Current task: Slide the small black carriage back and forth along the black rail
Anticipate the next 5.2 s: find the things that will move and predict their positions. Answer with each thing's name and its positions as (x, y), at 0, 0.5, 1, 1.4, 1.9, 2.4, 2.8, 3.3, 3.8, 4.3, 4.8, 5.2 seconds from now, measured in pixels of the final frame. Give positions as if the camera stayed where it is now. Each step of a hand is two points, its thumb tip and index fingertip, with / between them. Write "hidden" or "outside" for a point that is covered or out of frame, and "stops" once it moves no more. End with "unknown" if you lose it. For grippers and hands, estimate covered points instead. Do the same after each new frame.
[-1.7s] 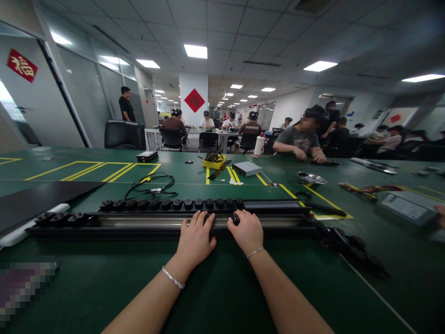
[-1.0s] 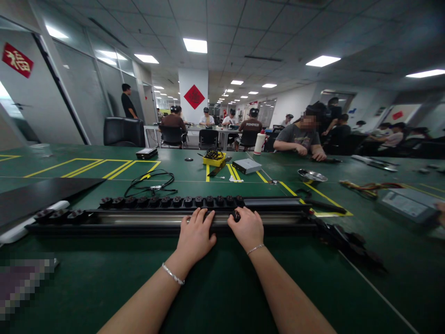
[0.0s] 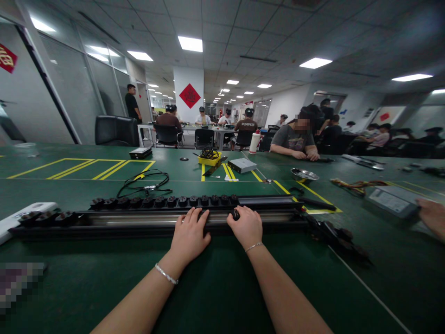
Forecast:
small black carriage with round knob: (236, 214) (236, 214) (238, 215) (238, 214) (239, 215) (240, 214) (241, 214) stops
right hand: (232, 215)/(233, 210) (233, 215)/(234, 211) (233, 215)/(235, 209) (234, 215)/(235, 210) (235, 215)/(237, 210) (237, 215)/(237, 210) (238, 215)/(239, 210) (239, 215)/(239, 212) stops

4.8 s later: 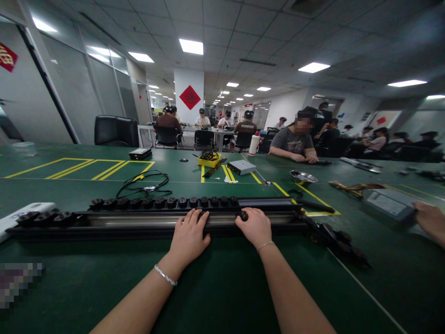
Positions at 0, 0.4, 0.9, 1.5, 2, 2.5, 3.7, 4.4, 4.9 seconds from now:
small black carriage with round knob: (243, 215) (244, 216) (245, 215) (247, 215) (247, 216) (248, 215) (252, 215) stops
right hand: (240, 217)/(241, 212) (241, 217)/(241, 212) (241, 217)/(245, 211) (243, 218)/(247, 214) (244, 217)/(247, 214) (245, 217)/(247, 213) (248, 217)/(250, 214) stops

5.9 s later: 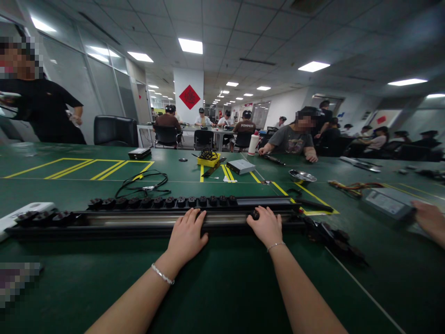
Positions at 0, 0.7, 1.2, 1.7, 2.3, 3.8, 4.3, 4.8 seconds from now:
right hand: (251, 216)/(254, 210) (253, 216)/(258, 215) (254, 215)/(258, 214) (254, 216)/(258, 216) (255, 216)/(259, 213) (257, 216)/(260, 211) (257, 216)/(260, 213) (259, 216)/(261, 216)

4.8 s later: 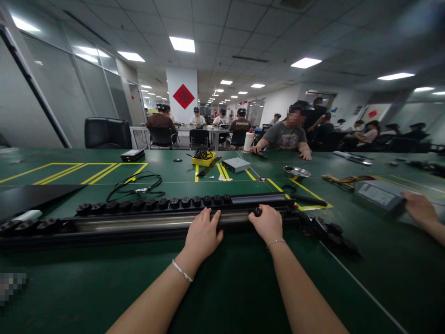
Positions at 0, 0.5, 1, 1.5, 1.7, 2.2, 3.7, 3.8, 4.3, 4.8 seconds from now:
small black carriage with round knob: (257, 212) (259, 212) (260, 213) (260, 214) (261, 215) (265, 214) (268, 212) (268, 212) (273, 213) (276, 213)
left hand: (220, 230)/(219, 211) (228, 228)/(219, 212) (228, 229)/(225, 210) (229, 230)/(226, 211) (228, 230)/(226, 211) (228, 231)/(226, 211) (229, 231)/(231, 216) stops
right hand: (254, 214)/(256, 214) (255, 213)/(258, 210) (255, 214)/(257, 209) (257, 214)/(258, 209) (257, 214)/(259, 209) (261, 214)/(261, 210) (263, 214)/(266, 209) (263, 213)/(266, 209) (268, 213)/(270, 208) (270, 213)/(272, 212)

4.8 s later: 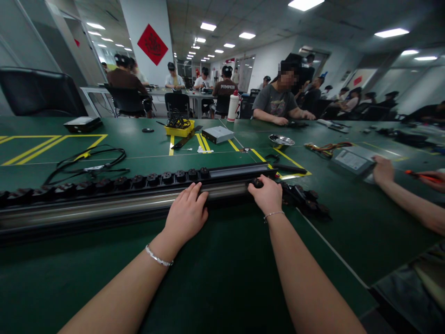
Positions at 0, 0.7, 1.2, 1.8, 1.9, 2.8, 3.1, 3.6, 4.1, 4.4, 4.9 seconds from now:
small black carriage with round knob: (257, 184) (261, 183) (266, 182) (270, 181) (270, 182) (271, 181) stops
right hand: (252, 185)/(254, 183) (255, 185)/(257, 180) (260, 184)/(260, 179) (263, 183)/(266, 177) (264, 182)/(267, 177) (266, 182)/(269, 178) (266, 182)/(269, 178) (266, 182)/(269, 177) (266, 183)/(271, 179) (265, 182)/(268, 181) (267, 182)/(270, 178)

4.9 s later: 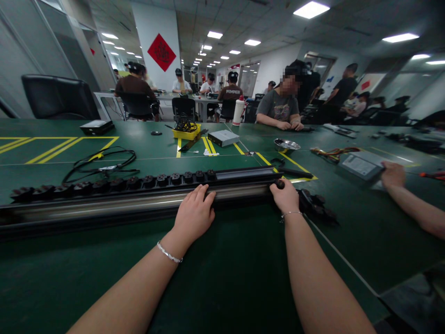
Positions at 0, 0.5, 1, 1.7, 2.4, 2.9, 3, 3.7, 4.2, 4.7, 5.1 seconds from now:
small black carriage with round knob: (280, 184) (281, 183) (282, 183) (284, 183) (288, 184) (291, 185) hidden hidden hidden hidden hidden
left hand: (211, 207)/(215, 192) (211, 207)/(215, 193) (211, 207)/(215, 193) (213, 209)/(213, 201) unknown
right hand: (273, 185)/(275, 181) (276, 185)/(279, 178) (278, 184)/(281, 176) (281, 185)/(283, 178) (289, 187)/(286, 179) (290, 189)/(288, 183) (283, 185)/(280, 178) (171, 201)/(170, 188) (173, 203)/(173, 190) stops

